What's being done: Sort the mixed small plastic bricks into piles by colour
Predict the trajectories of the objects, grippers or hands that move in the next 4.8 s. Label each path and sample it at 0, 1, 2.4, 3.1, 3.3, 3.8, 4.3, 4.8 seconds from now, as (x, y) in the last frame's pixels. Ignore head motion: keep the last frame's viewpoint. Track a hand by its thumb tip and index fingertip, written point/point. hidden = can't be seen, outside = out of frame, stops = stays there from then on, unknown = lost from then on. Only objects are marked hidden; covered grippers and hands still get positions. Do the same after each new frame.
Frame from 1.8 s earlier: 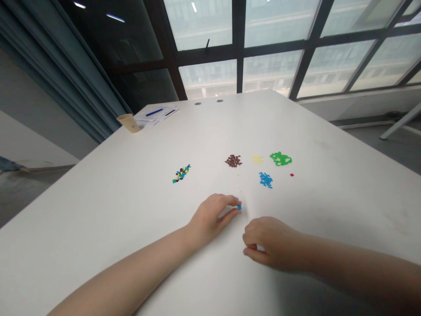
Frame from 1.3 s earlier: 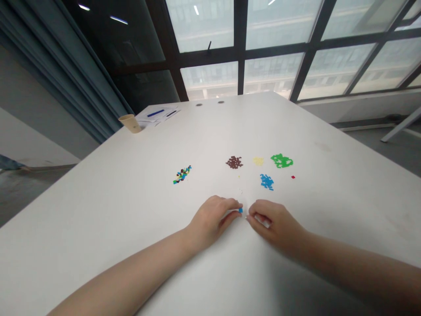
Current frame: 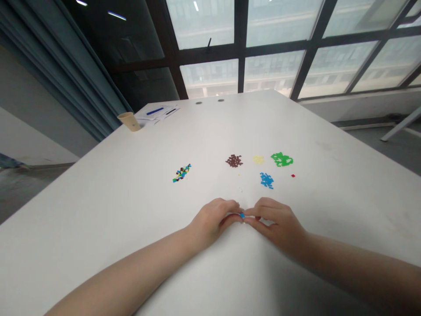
small blue brick: (242, 215) (258, 192) hidden hidden hidden hidden hidden hidden
long blue brick: hidden hidden hidden hidden (220, 185) (243, 214) (244, 214) (254, 203)
left hand: (239, 218)/(240, 213) (241, 230)/(237, 231) (179, 172)/(181, 173) (184, 171)/(184, 175) (217, 183)/(219, 186) (242, 209)/(241, 215) (243, 208)/(241, 215) (241, 230)/(240, 235)
right hand: (249, 220)/(245, 219) (262, 193)/(259, 192) (250, 226)/(258, 233) (249, 227)/(257, 234) (250, 226)/(257, 233) (251, 217)/(250, 216) (251, 217)/(249, 216) (260, 207)/(258, 206)

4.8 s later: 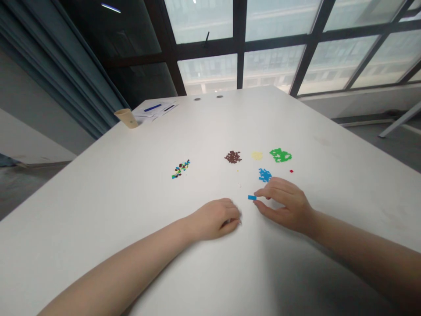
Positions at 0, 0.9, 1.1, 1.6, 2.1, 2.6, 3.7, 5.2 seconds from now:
long blue brick: (252, 197) (275, 181) (273, 181) hidden hidden hidden hidden hidden
small green brick: hidden hidden hidden hidden hidden hidden (246, 211) (237, 197)
left hand: (240, 224)/(238, 229) (241, 226)/(238, 230) (240, 225)/(238, 229) (195, 175)/(194, 177) (171, 176)/(171, 176) (185, 170)/(184, 171) (245, 216)/(252, 209) (237, 199)/(237, 205)
right hand: (258, 201)/(256, 201) (280, 180)/(280, 183) (277, 180)/(278, 180) (264, 205)/(274, 214) (255, 224)/(266, 233) (252, 225)/(265, 232) (252, 224)/(264, 229) (260, 231)/(273, 233)

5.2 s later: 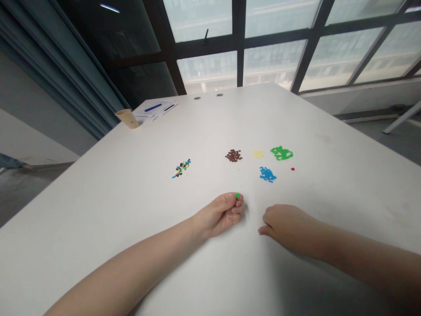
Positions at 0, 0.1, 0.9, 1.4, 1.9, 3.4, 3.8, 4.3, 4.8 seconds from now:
small green brick: (237, 196) (238, 196) (269, 160) (291, 157) (289, 156) hidden hidden hidden hidden
thin blue brick: (174, 177) (174, 177) (174, 177) (174, 177) (174, 177) (245, 203) (247, 207) stops
left hand: (237, 198)/(237, 204) (237, 198)/(238, 204) (247, 212)/(253, 210) (249, 215)/(253, 214) (248, 210)/(252, 213) (239, 201)/(242, 203) (243, 209)/(241, 204) (241, 212)/(234, 205) (240, 212)/(237, 207)
right hand: (261, 229)/(274, 231) (259, 225)/(272, 227) (274, 167)/(272, 166) (293, 157)/(294, 158) (292, 157)/(291, 159) (264, 231)/(268, 236) (264, 231)/(268, 236) (258, 214)/(258, 218) (255, 211)/(250, 211)

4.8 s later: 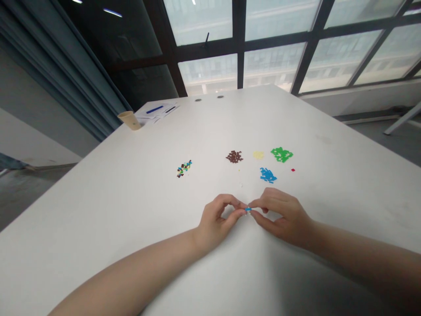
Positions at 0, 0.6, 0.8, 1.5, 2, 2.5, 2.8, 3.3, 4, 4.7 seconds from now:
thin blue brick: (248, 209) (278, 165) (276, 172) hidden hidden hidden hidden hidden hidden hidden
square blue brick: hidden hidden hidden hidden hidden hidden hidden (241, 200) (244, 206) (248, 217)
left hand: (241, 212)/(238, 207) (260, 250)/(256, 248) (259, 252)/(255, 247) (232, 197)/(232, 197) (175, 166)/(179, 166) (178, 167)/(179, 167) (179, 165)/(180, 166) (240, 199)/(242, 195) (244, 208)/(245, 204) (247, 219)/(251, 217)
right hand: (256, 211)/(251, 211) (282, 167)/(280, 170) (280, 172)/(280, 176) (271, 184)/(276, 190) (259, 245)/(272, 246) (259, 245)/(272, 247) (259, 244)/(271, 247) (258, 245)/(270, 246) (257, 245)/(271, 246) (255, 220)/(246, 210)

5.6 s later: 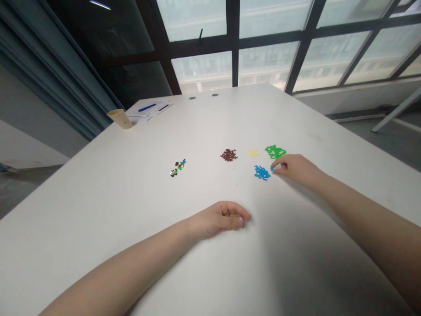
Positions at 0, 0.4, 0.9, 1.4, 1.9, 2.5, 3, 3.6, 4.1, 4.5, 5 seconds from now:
pale yellow brick: hidden hidden hidden hidden hidden hidden (220, 178) (236, 205) (243, 218) (246, 216) (264, 154)
left hand: (246, 225)/(249, 220) (245, 225)/(250, 220) (187, 159)/(189, 158) (179, 167)/(176, 169) (179, 170)/(178, 169) (178, 170)/(183, 169) (217, 179)/(218, 178) (235, 202)/(229, 195) (244, 215)/(234, 204) (245, 219)/(244, 219) (245, 225)/(247, 227)
right hand: (274, 168)/(272, 168) (271, 171)/(268, 170) (256, 214)/(259, 218) (252, 234)/(263, 238) (251, 234)/(263, 238) (251, 235)/(264, 237) (250, 235)/(263, 237) (247, 227)/(258, 223) (247, 224)/(243, 219) (249, 219)/(246, 217) (265, 155)/(266, 153)

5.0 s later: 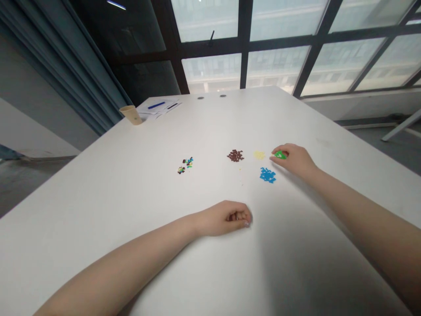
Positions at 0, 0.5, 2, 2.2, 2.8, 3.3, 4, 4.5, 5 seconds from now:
small white brick: hidden hidden hidden (238, 192) (244, 204) (245, 208) (246, 207) (250, 189) (243, 186)
left hand: (251, 225)/(251, 227) (250, 226)/(252, 227) (207, 170)/(208, 167) (238, 193)/(241, 192) (245, 203)/(248, 206) (244, 205)/(247, 202) (246, 205)/(248, 205) (262, 240)/(264, 237) (261, 246)/(265, 243)
right hand: (272, 157)/(273, 156) (265, 160)/(267, 158) (251, 227)/(259, 229) (250, 227)/(258, 229) (252, 228)/(260, 229) (251, 211)/(244, 205) (251, 208)/(249, 213) (252, 189)/(254, 192) (245, 188)/(249, 192)

